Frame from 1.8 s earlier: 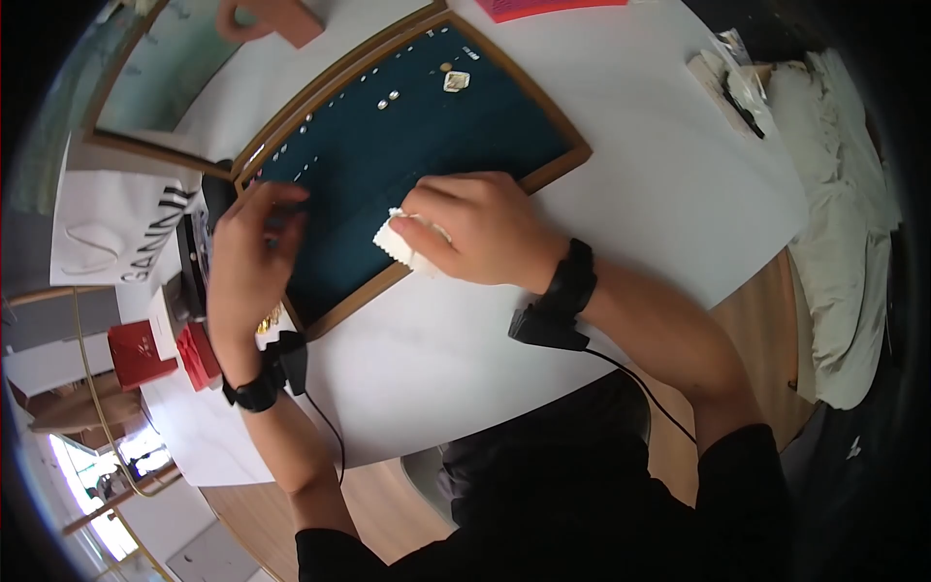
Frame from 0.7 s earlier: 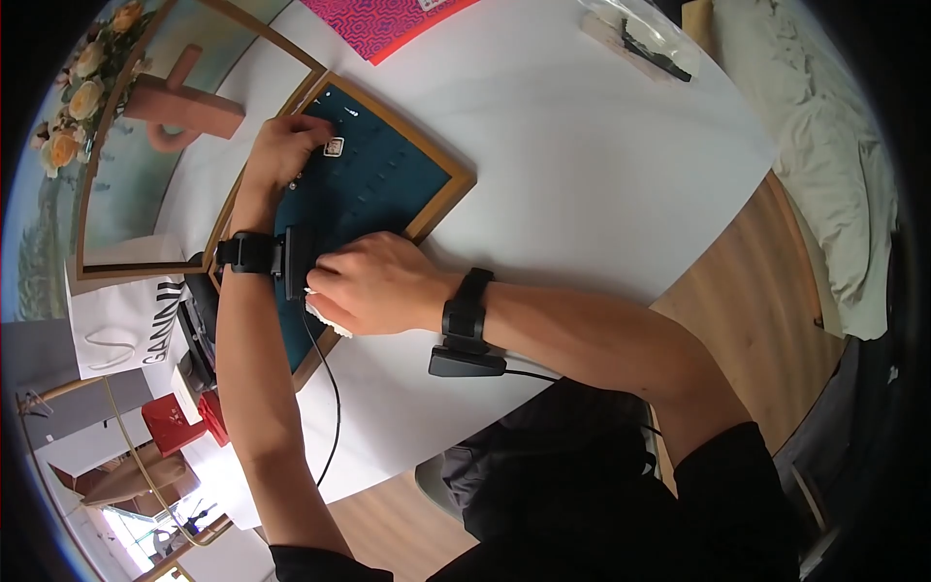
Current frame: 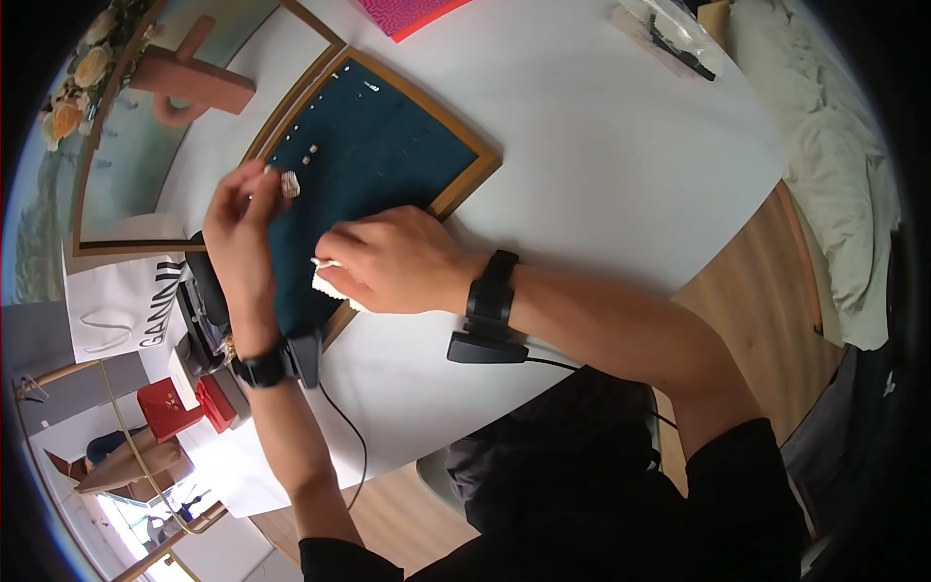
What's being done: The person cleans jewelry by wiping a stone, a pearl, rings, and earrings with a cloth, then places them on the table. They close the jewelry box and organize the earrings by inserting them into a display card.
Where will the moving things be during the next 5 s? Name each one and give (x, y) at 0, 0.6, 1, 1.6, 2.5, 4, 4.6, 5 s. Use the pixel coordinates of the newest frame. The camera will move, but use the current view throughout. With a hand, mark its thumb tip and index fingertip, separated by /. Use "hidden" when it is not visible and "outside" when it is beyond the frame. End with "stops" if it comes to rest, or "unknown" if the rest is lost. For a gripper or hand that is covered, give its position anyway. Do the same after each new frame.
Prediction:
white polishing cloth: (332, 284) (329, 248) (305, 271) (319, 272) (323, 285) (332, 295) (326, 240) (314, 245)
square gold drop earring: (289, 183) (309, 277) (312, 284) hidden hidden (305, 275) (288, 274) (304, 276)
left hand: (268, 174)/(265, 161) (296, 261)/(294, 245) (301, 267)/(296, 245) (309, 275)/(298, 245) (311, 283)/(297, 256) (300, 283)/(298, 263) (280, 279)/(277, 261) (289, 278)/(288, 259)
right hand: (330, 276)/(343, 261) (324, 231)/(332, 213) (328, 290)/(319, 284) (327, 276)/(312, 255) (315, 279)/(323, 263) (317, 285)/(327, 273) (319, 225)/(329, 230) (313, 237)/(323, 242)

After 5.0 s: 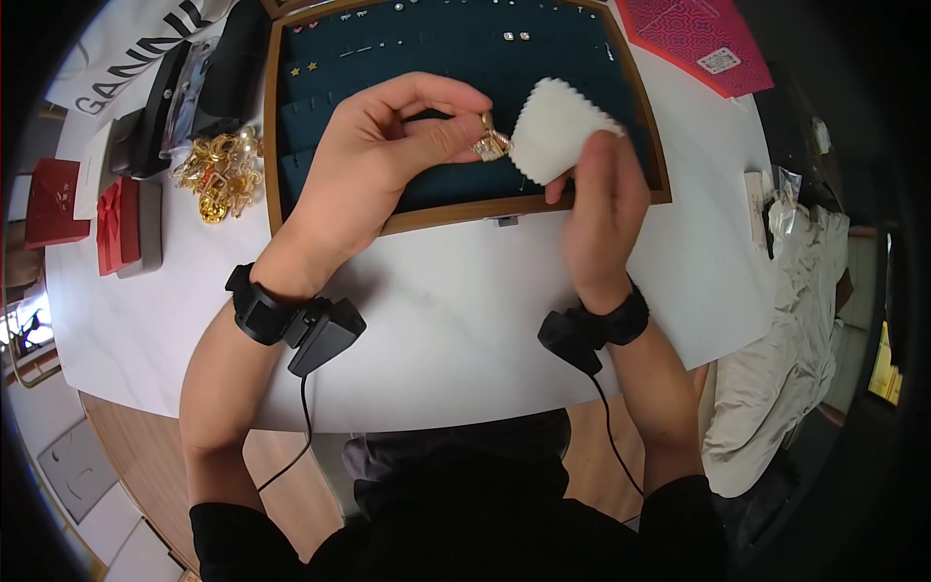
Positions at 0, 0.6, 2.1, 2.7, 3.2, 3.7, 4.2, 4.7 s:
white polishing cloth: (557, 131) (536, 156) (601, 168) (563, 149) (524, 132) (515, 146) (542, 118) (480, 104)
square gold drop earring: (490, 143) (494, 177) hidden (189, 234) stops
thin silver pin earring: (522, 183) (522, 183) (522, 183) (491, 150) (464, 123) (472, 124) (479, 124) hidden
left hand: (463, 127)/(481, 106) (487, 161)/(500, 144) (180, 170)/(207, 126) (201, 156)/(212, 116) (445, 134)/(449, 129) (462, 134)/(472, 140) (462, 131)/(470, 137) (461, 135)/(468, 133)
right hand: (590, 131)/(556, 137) (509, 150)/(525, 150) (552, 175)/(542, 168) (534, 179)/(538, 182) (478, 118)/(487, 112) (480, 130)/(490, 118) (544, 113)/(536, 74) (509, 114)/(500, 105)

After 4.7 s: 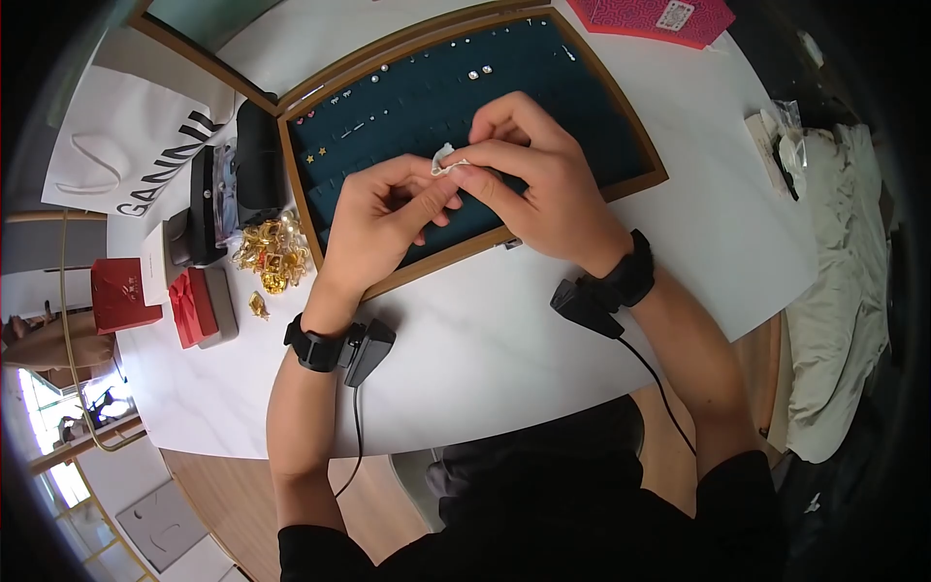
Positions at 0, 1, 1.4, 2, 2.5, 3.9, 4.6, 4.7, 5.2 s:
white polishing cloth: (447, 160) (449, 184) (451, 182) (446, 176) (451, 180) (459, 181) stops
left hand: (449, 184)/(456, 179) (444, 185)/(451, 184) (443, 187)/(449, 185) (435, 177)/(441, 171) (430, 181)/(427, 175) (250, 247)/(251, 248) (306, 155)/(305, 137) (306, 155)/(307, 138) (307, 145)/(308, 137)
right hand: (472, 160)/(463, 154) (463, 181)/(476, 171) (458, 178)/(475, 172) (460, 173)/(459, 168) (454, 163)/(455, 169) (455, 176)/(459, 178) (457, 168)/(463, 171) stops

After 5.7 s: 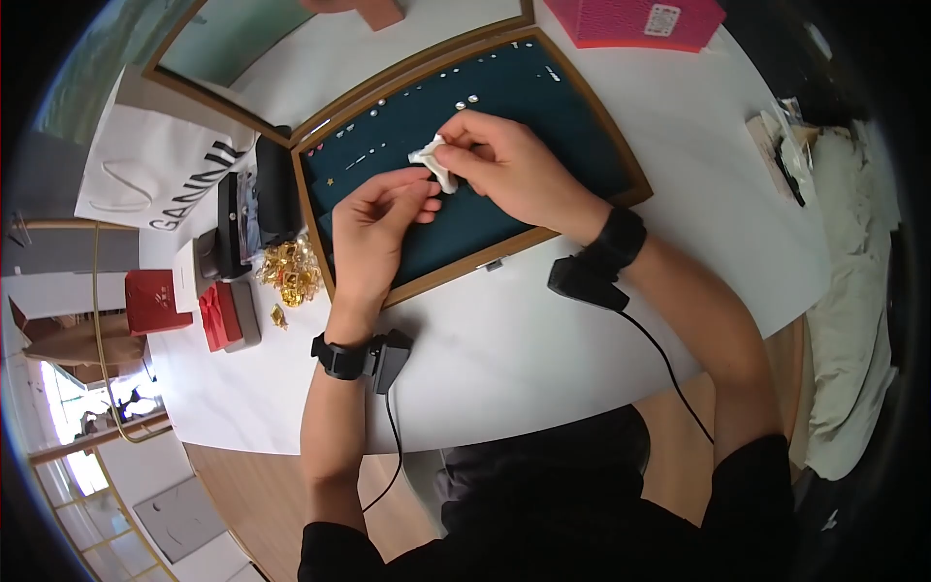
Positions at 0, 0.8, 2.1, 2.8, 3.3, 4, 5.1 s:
white polishing cloth: (433, 163) (431, 182) (443, 184) (429, 175) (438, 180) (429, 179) (427, 183)
left hand: (417, 185)/(425, 173) (417, 203)/(434, 177) (421, 194)/(427, 179) (415, 188)/(427, 181) (402, 185)/(419, 192) (270, 247)/(263, 252) (319, 178)/(317, 172)
right hand: (439, 154)/(440, 154) (435, 183)/(448, 180) (435, 186)/(446, 190) (434, 168)/(444, 183) (434, 185)/(444, 192) (434, 177)/(444, 186) (429, 183)/(444, 190)

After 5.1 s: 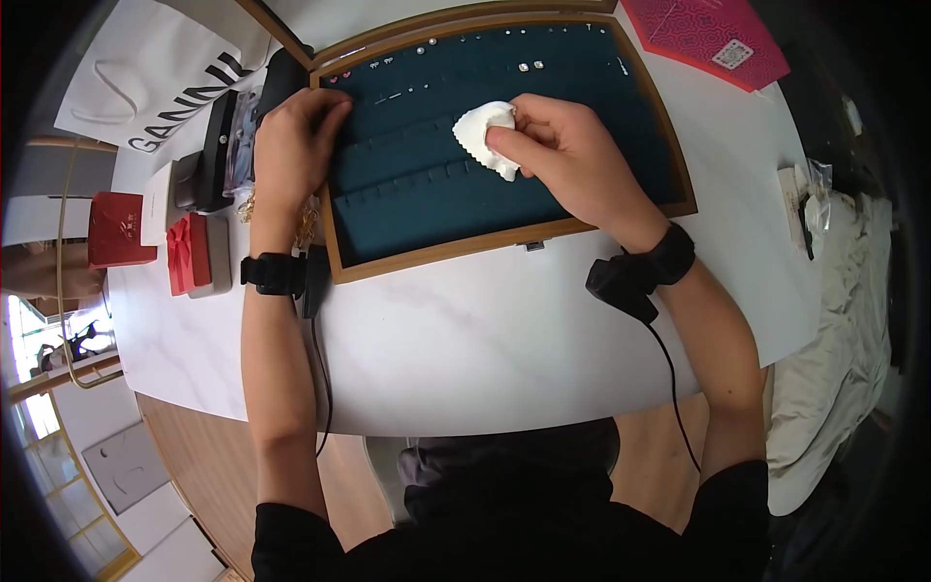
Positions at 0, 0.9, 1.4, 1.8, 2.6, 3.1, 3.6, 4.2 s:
white polishing cloth: (484, 137) (485, 132) (493, 152) (501, 154) (493, 163) (495, 151) (499, 145) (506, 153)
left hand: (343, 107)/(341, 99) (436, 117)/(447, 131) (476, 134)/(482, 141) (489, 150)/(488, 140) (481, 156)/(479, 157) (484, 146)/(482, 150) (487, 144)/(479, 142) (488, 144)/(485, 135)
right hand: (490, 138)/(499, 150) (496, 133)/(499, 148) (493, 148)/(493, 152) (497, 144)/(506, 152) (495, 158)/(507, 159) (498, 147)/(504, 146) (501, 144)/(512, 147) (498, 135)/(499, 150)

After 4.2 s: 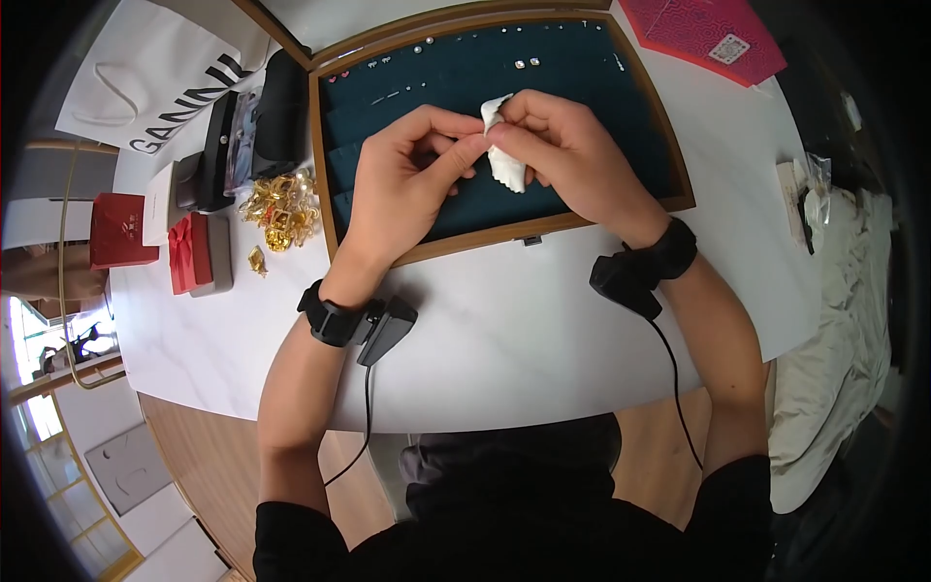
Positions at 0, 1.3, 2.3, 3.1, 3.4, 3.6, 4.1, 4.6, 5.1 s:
small silver stud earring: (377, 100) (377, 100) (377, 100) hidden hidden hidden hidden (487, 140) (484, 133)
left hand: (484, 140)/(480, 131) (321, 154)/(320, 149) (363, 113)/(362, 92) (375, 88)/(374, 82) (372, 87)/(370, 81) (369, 74)/(369, 73) (467, 134)/(475, 134) (487, 148)/(484, 141) (477, 148)/(475, 144)
right hand: (493, 131)/(495, 145) (493, 133)/(502, 145) (485, 141)/(498, 150) (485, 136)/(498, 147) (483, 135)/(495, 144) (489, 131)/(499, 142) (490, 140)/(493, 151) (505, 142)/(511, 157) (496, 141)/(507, 158)

